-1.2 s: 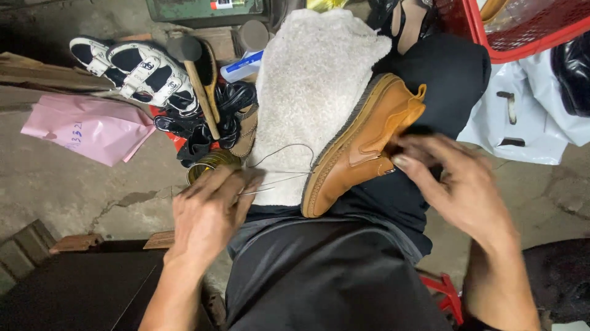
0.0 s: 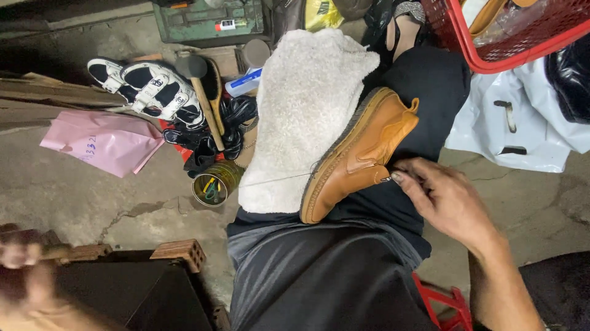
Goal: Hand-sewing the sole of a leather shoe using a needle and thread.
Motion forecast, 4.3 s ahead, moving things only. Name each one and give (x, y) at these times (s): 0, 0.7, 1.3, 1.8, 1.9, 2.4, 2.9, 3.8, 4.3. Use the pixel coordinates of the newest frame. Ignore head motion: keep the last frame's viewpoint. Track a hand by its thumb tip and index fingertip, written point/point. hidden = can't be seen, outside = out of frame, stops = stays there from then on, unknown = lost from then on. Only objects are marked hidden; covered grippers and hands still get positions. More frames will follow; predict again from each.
tan leather shoe: (360, 154) (362, 157) (362, 162) (365, 163) (365, 163) (367, 164) (367, 164) (363, 158) (385, 157)
black sewing thread: (263, 182) (271, 182) (260, 188) (255, 187) (255, 188) (247, 191) (248, 185) (239, 184) hidden
wooden-handled sewing awl: (48, 254) (198, 191) (288, 217) (283, 220) (283, 222) (284, 225) (284, 219) (279, 216) hidden
left hand: outside (211, 181)/(212, 184) (297, 202)/(303, 190) (297, 204)/(302, 193) (296, 204)/(302, 192) (299, 206)/(309, 191) (299, 200)/(308, 188) (296, 189)/(302, 186) (290, 192)/(285, 198)
right hand: (398, 178)/(395, 170) (430, 157)/(433, 140) (399, 175)/(409, 170) (475, 186)/(466, 202) (459, 166)/(448, 179) (383, 179)/(367, 171) (377, 177)/(375, 172) (389, 159)/(384, 166) (362, 182)/(355, 170)

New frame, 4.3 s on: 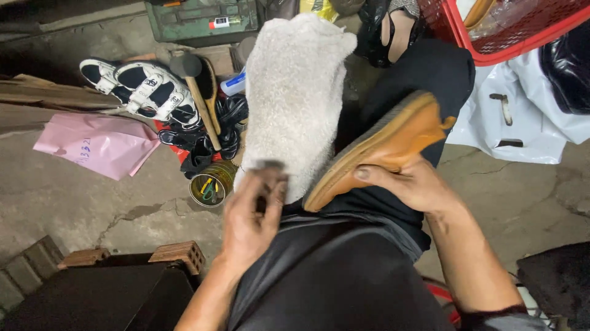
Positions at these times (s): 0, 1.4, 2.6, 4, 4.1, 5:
tan leather shoe: (383, 149) (370, 153) (356, 149) (384, 129) (386, 127) (347, 152)
black sewing thread: hidden (274, 164) (274, 164) (424, 175) (438, 176) (292, 176)
left hand: (287, 185)/(283, 192) (263, 222)/(294, 191) (289, 209)/(309, 193) (406, 181)/(412, 172) (400, 175)/(405, 162) (278, 201)/(277, 174)
right hand: (361, 174)/(353, 162) (352, 176)/(340, 170) (339, 173)/(345, 190) (440, 193)/(434, 153) (420, 197)/(407, 155) (374, 155)/(361, 156)

